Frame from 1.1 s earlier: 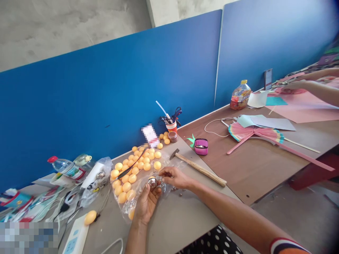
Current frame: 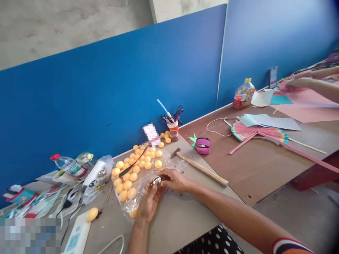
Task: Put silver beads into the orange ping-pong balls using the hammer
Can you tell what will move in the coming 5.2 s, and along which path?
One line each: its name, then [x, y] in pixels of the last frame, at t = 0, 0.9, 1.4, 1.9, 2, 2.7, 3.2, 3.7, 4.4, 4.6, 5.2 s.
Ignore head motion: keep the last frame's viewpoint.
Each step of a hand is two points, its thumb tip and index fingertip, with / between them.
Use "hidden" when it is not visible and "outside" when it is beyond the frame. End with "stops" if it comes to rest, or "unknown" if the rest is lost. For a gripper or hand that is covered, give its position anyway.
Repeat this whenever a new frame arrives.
right hand: [161, 185]/[157, 180] [163, 180]/[156, 177] [163, 182]/[156, 178] [164, 183]/[157, 180] [164, 182]/[157, 181] [178, 181]/[175, 183] [175, 181]/[171, 183] [171, 174]/[165, 176] [169, 159]/[168, 158] [171, 157]/[170, 154] [182, 169]/[180, 160]

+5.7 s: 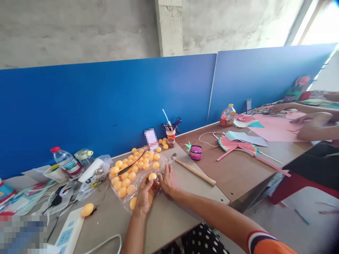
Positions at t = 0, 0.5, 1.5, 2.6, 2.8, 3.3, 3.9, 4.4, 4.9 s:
right hand: [159, 174]/[164, 165] [173, 165]/[169, 164] [171, 166]/[170, 169] [162, 175]/[161, 174] [161, 175]/[162, 176] [160, 178]/[161, 178] [160, 180]/[161, 181] [160, 182]/[160, 182] [161, 183]/[160, 184]

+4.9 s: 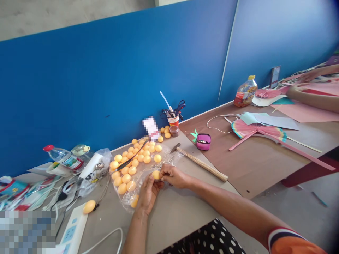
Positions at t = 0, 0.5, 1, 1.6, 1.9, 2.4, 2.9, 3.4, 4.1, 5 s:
left hand: [153, 174]/[158, 174] [155, 175]/[157, 176] [156, 175]/[157, 177] [154, 174]/[158, 176] [155, 175]/[158, 176] [156, 175]/[157, 177] [156, 176]/[157, 177] [152, 174]/[156, 173] [150, 174]/[154, 173] [149, 174]/[152, 169]
right hand: [163, 179]/[161, 180] [164, 179]/[163, 179] [164, 179]/[162, 179] [164, 179]/[162, 180] [164, 179]/[161, 178] [164, 180]/[162, 178] [164, 179]/[163, 179] [162, 175]/[163, 173] [172, 179]/[170, 184] [164, 170]/[167, 169]

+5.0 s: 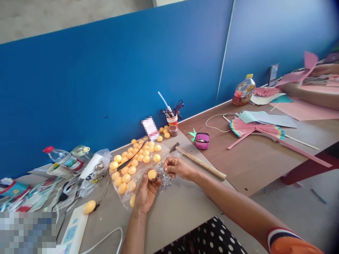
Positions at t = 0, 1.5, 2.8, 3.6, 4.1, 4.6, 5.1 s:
small silver bead: hidden hidden hidden hidden [163, 201] [164, 201] [162, 177]
left hand: [149, 173]/[151, 169] [157, 177]/[155, 170] [158, 176]/[156, 170] [160, 177]/[155, 172] [157, 175]/[154, 171] [153, 175]/[149, 173] [155, 175]/[152, 170]
right hand: [163, 169]/[166, 168] [159, 176]/[161, 175] [162, 175]/[160, 177] [162, 175]/[164, 175] [161, 174]/[158, 172] [169, 203]/[167, 207] [165, 181]/[163, 180]

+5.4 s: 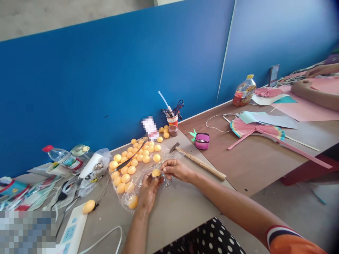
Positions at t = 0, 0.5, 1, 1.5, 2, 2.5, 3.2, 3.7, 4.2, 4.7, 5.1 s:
right hand: [162, 170]/[163, 171] [160, 176]/[161, 176] [161, 177]/[161, 178] [162, 178]/[161, 177] [162, 178]/[161, 176] [162, 177]/[162, 176] [173, 189]/[167, 188] [169, 189]/[165, 190] [166, 183]/[165, 185] [162, 173]/[162, 173] [161, 176]/[162, 175]

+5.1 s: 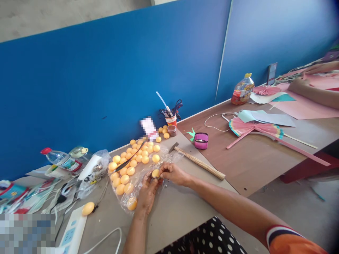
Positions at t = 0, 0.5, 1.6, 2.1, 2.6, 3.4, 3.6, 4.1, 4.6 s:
right hand: [160, 177]/[161, 176] [160, 178]/[160, 177] [160, 179]/[160, 177] [161, 177]/[162, 175] [168, 189]/[165, 192] [168, 186]/[165, 191] [167, 182]/[165, 185] [161, 173]/[161, 173] [161, 177]/[160, 177]

